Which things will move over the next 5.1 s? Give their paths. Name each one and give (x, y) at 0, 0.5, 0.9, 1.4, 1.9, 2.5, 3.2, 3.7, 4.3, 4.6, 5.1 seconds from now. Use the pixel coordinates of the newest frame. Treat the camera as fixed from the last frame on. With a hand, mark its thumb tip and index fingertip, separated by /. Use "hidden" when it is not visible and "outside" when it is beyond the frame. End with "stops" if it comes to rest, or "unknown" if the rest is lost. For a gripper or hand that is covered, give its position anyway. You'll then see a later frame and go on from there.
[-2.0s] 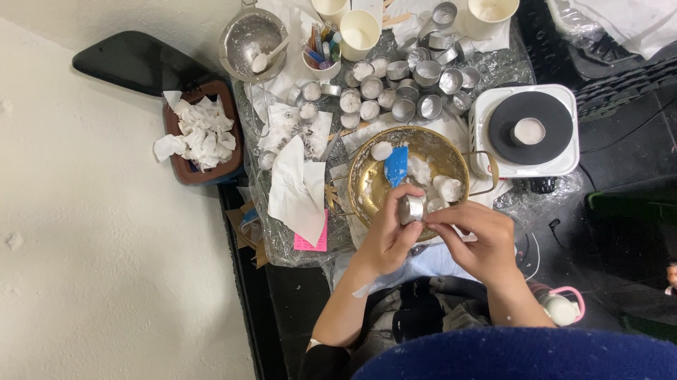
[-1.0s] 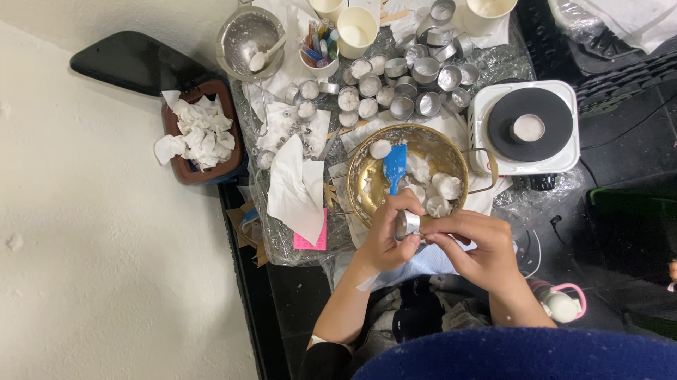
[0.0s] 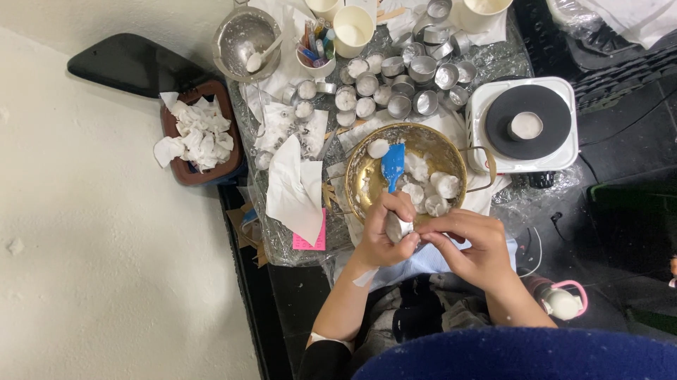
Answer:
tealight candle in aluminium cup: (400, 226) (390, 208) (379, 198) (382, 195) (386, 195) (394, 199) (400, 203) (399, 204) (403, 206) (404, 206) (389, 201)
left hand: (415, 234)/(406, 215) (411, 229)/(395, 196) (379, 218)/(383, 180) (371, 200)/(391, 175) (367, 199)/(403, 180) (373, 199)/(400, 184) (384, 206)/(406, 184) (387, 212)/(404, 186) (388, 213)/(408, 188) (389, 211)/(408, 185) (372, 203)/(397, 184)
right hand: (425, 235)/(422, 228) (430, 216)/(427, 209) (426, 193)/(427, 186) (421, 196)/(435, 194) (437, 198)/(429, 165) (425, 212)/(424, 206) (418, 220)/(415, 213) (416, 217)/(415, 212) (422, 215)/(421, 210) (424, 215)/(424, 208) (441, 198)/(440, 191)

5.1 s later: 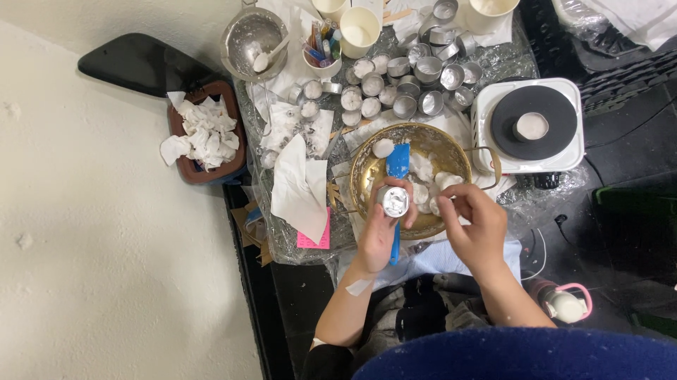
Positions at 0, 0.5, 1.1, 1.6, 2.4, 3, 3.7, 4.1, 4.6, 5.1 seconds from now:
tealight candle in aluminium cup: (394, 202) (387, 201) (411, 178) (458, 133) (425, 159) (335, 190) (542, 83) (551, 96) (539, 100) (539, 100)
left hand: (376, 204)/(401, 184) (367, 203)/(394, 184) (418, 197)/(400, 163) (456, 153)/(456, 108) (428, 178)/(417, 142) (353, 199)/(331, 177) (542, 97)/(532, 70) (553, 107)/(537, 65) (402, 169)/(392, 175) (394, 190)/(384, 189)
right hand: (446, 198)/(444, 191) (440, 192)/(426, 174) (429, 203)/(433, 200) (435, 201)/(435, 192) (436, 196)/(437, 187) (417, 194)/(418, 187) (487, 210)/(481, 202) (489, 212)/(483, 202) (457, 210)/(454, 201) (457, 200)/(452, 178)

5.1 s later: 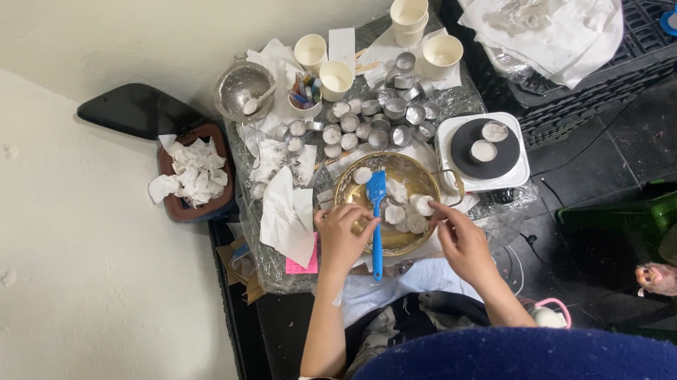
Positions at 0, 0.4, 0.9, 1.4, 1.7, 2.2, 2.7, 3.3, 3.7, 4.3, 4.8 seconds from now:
blue silicone spatula: (377, 213) (377, 213) (377, 213) (362, 219) (355, 222) (352, 222) (352, 222) (357, 225) (367, 211) stops
pink-handled metal pick: hidden hidden (459, 231) (526, 163) (528, 152) (527, 146) (522, 166) (504, 176) (446, 204) stops
left hand: (378, 220)/(369, 220) (368, 229)/(369, 217) (368, 264)/(383, 256) (364, 264)/(361, 244) (347, 263)/(347, 246) (341, 263)/(340, 248) (334, 260)/(334, 247) (350, 265)/(346, 251) (392, 233)/(387, 226) (384, 224)/(378, 227) (398, 229)/(397, 224)
right hand: (435, 227)/(429, 206) (447, 224)/(439, 202) (452, 238)/(450, 205) (526, 158)/(510, 157) (526, 147)/(521, 145) (526, 142)/(523, 143) (520, 163)/(515, 164) (503, 174)/(494, 175) (448, 203)/(444, 203) (447, 206)/(443, 204) (444, 208)/(435, 202)

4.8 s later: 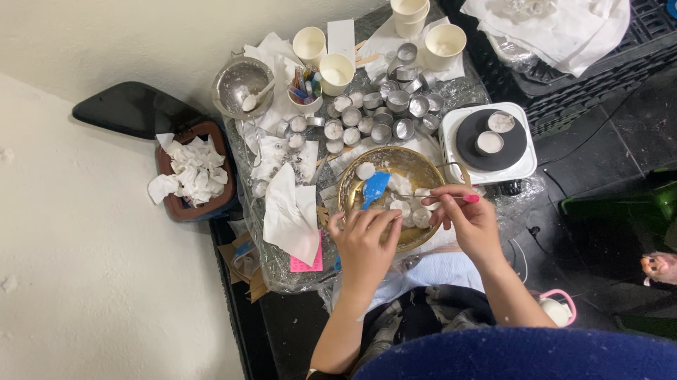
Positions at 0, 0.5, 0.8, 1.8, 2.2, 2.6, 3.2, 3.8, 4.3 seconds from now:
blue silicone spatula: (367, 204) (367, 204) (367, 204) (363, 210) (361, 212) (360, 216) stops
pink-handled metal pick: (444, 196) (435, 217) (434, 216) (527, 158) (520, 157) (520, 155) (521, 141) (526, 137) (532, 134)
left hand: (399, 220)/(398, 215) (413, 218)/(412, 207) (409, 218)/(404, 218) (369, 239)/(361, 242) (368, 237)/(360, 241) (350, 242)/(354, 230) (354, 250)/(345, 236) stops
right hand: (446, 198)/(436, 193) (426, 216)/(417, 211) (425, 216)/(415, 209) (535, 151)/(518, 148) (527, 152)/(510, 153) (528, 150)/(514, 152) (528, 138)/(513, 138) (534, 131)/(515, 137) (541, 128)/(525, 134)

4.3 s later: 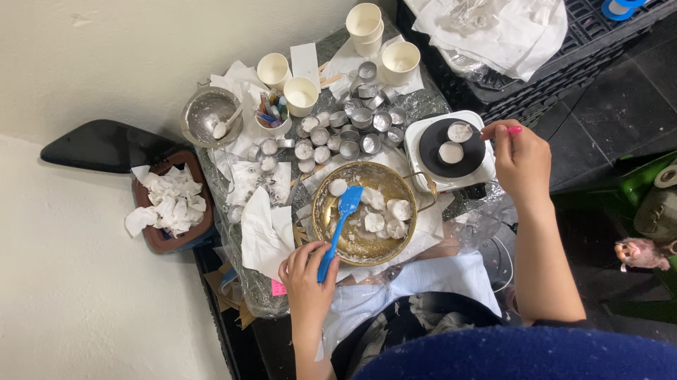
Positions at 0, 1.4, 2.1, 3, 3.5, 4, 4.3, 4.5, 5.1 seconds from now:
blue silicone spatula: (340, 227) (339, 227) (338, 228) (325, 234) (321, 241) (319, 237) (322, 235) (306, 261) (306, 261)
pink-handled metal pick: (492, 131) (474, 145) (477, 150) (469, 184) (402, 201) (383, 186) (388, 194) (393, 202) (410, 197)
left hand: (339, 259)/(328, 248) (336, 256)/(329, 250) (336, 256)/(330, 250) (320, 262)/(316, 250) (318, 266)/(314, 254) (323, 259)/(320, 248) (336, 248)/(329, 238) (359, 220)/(356, 207) (372, 198)/(367, 191)
right hand: (499, 125)/(486, 131) (481, 136)/(468, 146) (480, 145)/(474, 138) (467, 172)/(459, 169) (402, 205)/(395, 194) (381, 189)/(378, 188) (387, 197)/(382, 190) (394, 203)/(383, 197) (413, 199)/(407, 194)

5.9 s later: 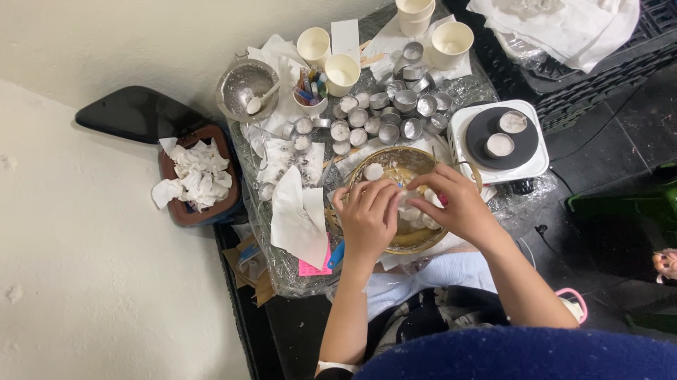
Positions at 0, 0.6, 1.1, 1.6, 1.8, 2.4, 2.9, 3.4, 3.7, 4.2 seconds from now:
pink-handled metal pick: (440, 192) (431, 173) (434, 177) (439, 200) (430, 195) (426, 191) (428, 195) (443, 202) (449, 214) (443, 211)
broken white wax piece: (406, 196) (406, 200) (407, 198) (409, 198) (405, 197) (401, 196) (397, 195) (407, 178) stops
left hand: (400, 194)/(396, 191) (403, 199)/(400, 199) (402, 199)/(398, 197) (403, 201)/(400, 199) (399, 203)/(398, 201) (398, 209)/(396, 207) (393, 212)/(390, 208) (392, 215)/(387, 214) (407, 219)/(396, 209) (405, 220)/(397, 214)
right hand: (412, 201)/(413, 186) (411, 207)/(412, 198) (412, 204)/(413, 199) (413, 203)/(421, 208) (408, 198)/(416, 204) (404, 192)/(410, 197) (406, 194)/(409, 188) (426, 198)/(426, 192) (437, 221)/(438, 219) (431, 212)/(428, 214)

